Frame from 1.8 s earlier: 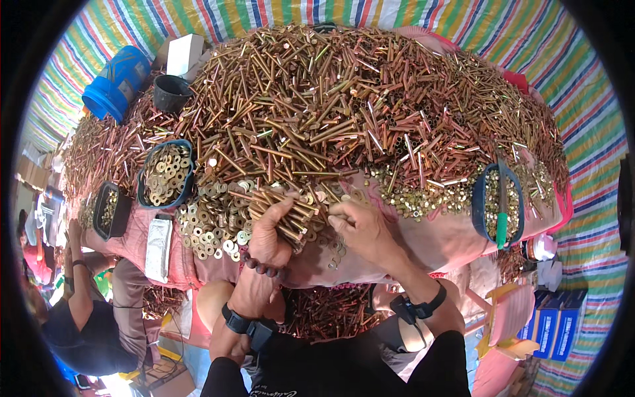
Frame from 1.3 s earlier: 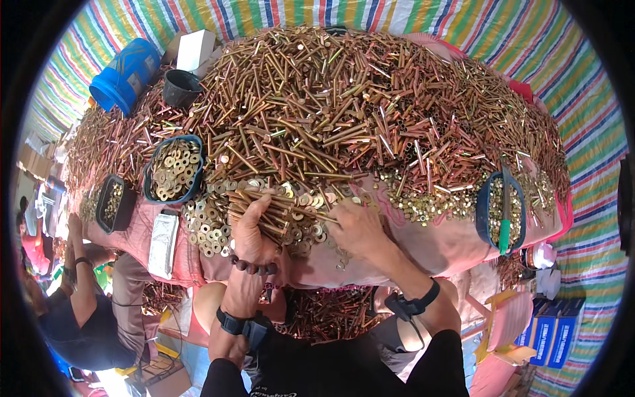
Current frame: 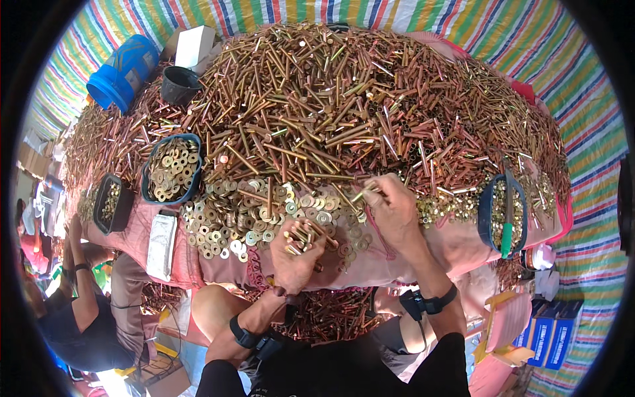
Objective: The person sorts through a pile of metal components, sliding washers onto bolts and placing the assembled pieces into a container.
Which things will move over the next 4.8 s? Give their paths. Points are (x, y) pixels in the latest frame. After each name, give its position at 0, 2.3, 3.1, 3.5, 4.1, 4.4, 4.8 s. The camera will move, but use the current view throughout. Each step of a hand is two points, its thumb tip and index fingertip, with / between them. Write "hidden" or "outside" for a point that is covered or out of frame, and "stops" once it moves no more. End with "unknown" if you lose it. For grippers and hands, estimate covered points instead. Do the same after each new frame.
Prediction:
bunch of brass-coloured bolts: (308, 237) (338, 245) (343, 244) (341, 245) (346, 244) (344, 242) (340, 244)
copper-coloured metal sleeve: hidden (425, 158) (425, 158) (425, 158) (423, 161) (417, 211) (389, 238)
left hand: (324, 240)/(315, 227) (355, 254)/(350, 243) (351, 255)/(348, 237) stops
right hand: (365, 195)/(371, 186) (370, 242)/(376, 232) (415, 201)/(419, 199) (423, 190)/(429, 179) (422, 176)/(426, 175) (394, 218)/(393, 215) (370, 247)/(373, 237)

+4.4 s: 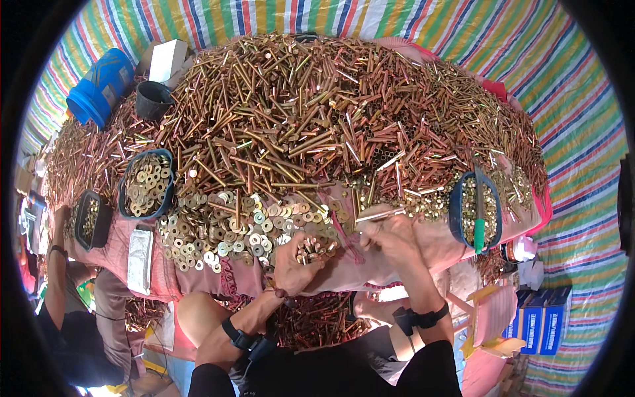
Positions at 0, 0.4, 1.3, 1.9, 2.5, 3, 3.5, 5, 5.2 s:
copper-coloured metal sleeve: (381, 214) (354, 242) hidden hidden hidden hidden hidden hidden hidden
right hand: (361, 222)/(360, 220) (338, 252)/(341, 243) (333, 266)/(333, 254) (347, 197)/(350, 197) (342, 244)/(342, 238) (331, 256)/(333, 244) (332, 256)/(334, 244) (325, 268)/(334, 249) (325, 266)/(335, 249)

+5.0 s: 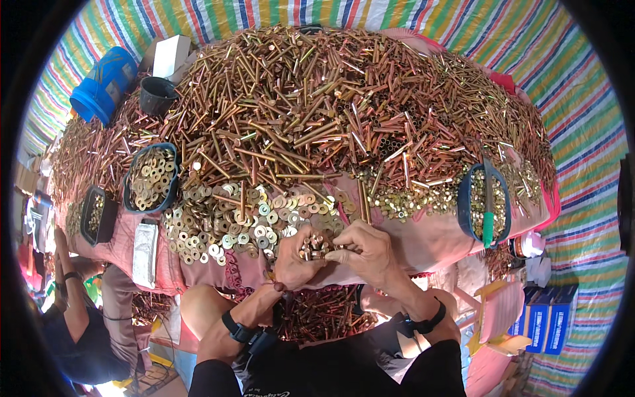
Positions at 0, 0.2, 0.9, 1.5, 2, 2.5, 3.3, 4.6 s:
left hand: (329, 257)/(324, 242) (328, 258)/(324, 241) (319, 254)/(317, 235) (322, 244)/(322, 232) (323, 246)/(323, 235) (327, 249)/(322, 236) stops
right hand: (329, 261)/(338, 241) (329, 258)/(340, 241) (340, 265)/(344, 264) (345, 201)/(348, 197) (339, 206)/(342, 194) (347, 222)/(343, 234) (379, 199)/(381, 199) (342, 245)/(353, 242)

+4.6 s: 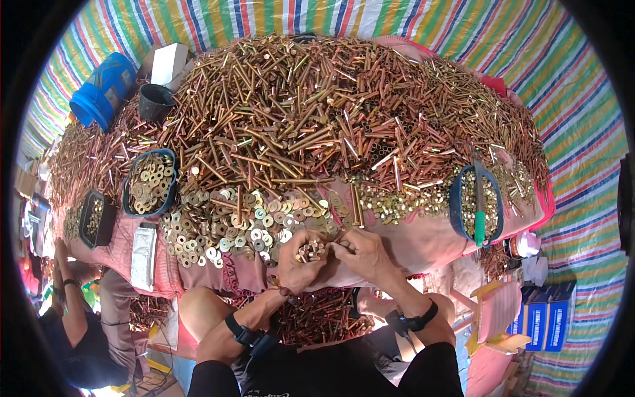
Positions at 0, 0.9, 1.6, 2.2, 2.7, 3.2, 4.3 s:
right hand: (336, 247)/(347, 244) (356, 216)/(357, 213) (362, 214)/(367, 215) (345, 242)/(336, 235) (342, 244)/(338, 232) (336, 250)/(338, 238) (334, 255)/(338, 242)

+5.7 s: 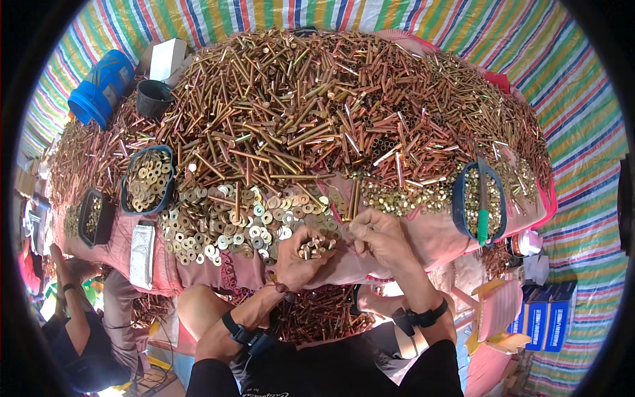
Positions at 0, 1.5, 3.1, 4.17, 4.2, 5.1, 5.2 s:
bunch of brass-coloured bolts: (316, 248) (319, 249) (310, 251) (318, 250) (318, 251) (329, 267) (328, 264)
left hand: (332, 252)/(322, 241) (328, 258)/(322, 244) (324, 257)/(318, 244) (329, 254)/(324, 244) (329, 254)/(324, 244) (329, 274)/(334, 257) (328, 273)/(332, 256)
right hand: (354, 224)/(353, 227) (387, 191)/(390, 182) (332, 249)/(331, 233) (358, 220)/(353, 216) (359, 218)/(354, 213) (322, 238)/(318, 229) (327, 230)/(327, 224)

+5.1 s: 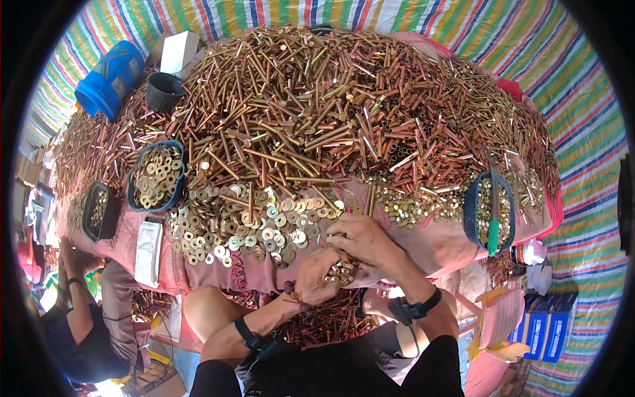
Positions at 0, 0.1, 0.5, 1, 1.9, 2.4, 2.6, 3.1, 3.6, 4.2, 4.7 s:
bunch of brass-coloured bolts: (340, 272) (339, 269) (333, 260) (332, 259) (333, 258) (331, 261) (330, 260) (310, 251) (303, 245) (305, 240) (319, 250)
left hand: (340, 279)/(345, 262) (339, 277)/(343, 261) (344, 265)/(343, 248) (342, 264)/(340, 252) (341, 266)/(338, 250) (344, 269)/(341, 252) (340, 268)/(340, 254) (328, 256)/(327, 245) (318, 233)/(310, 227) (325, 237)/(314, 226) (338, 256)/(336, 245)
right hand: (333, 243)/(330, 233) (339, 235)/(339, 228) (369, 240)/(362, 233) (363, 254)/(359, 242) (352, 259)/(362, 245) (350, 266)/(361, 252) (348, 266)/(360, 253) (362, 213)/(378, 223) (360, 220)/(376, 227) (330, 254)/(335, 249) (334, 214)/(344, 207)

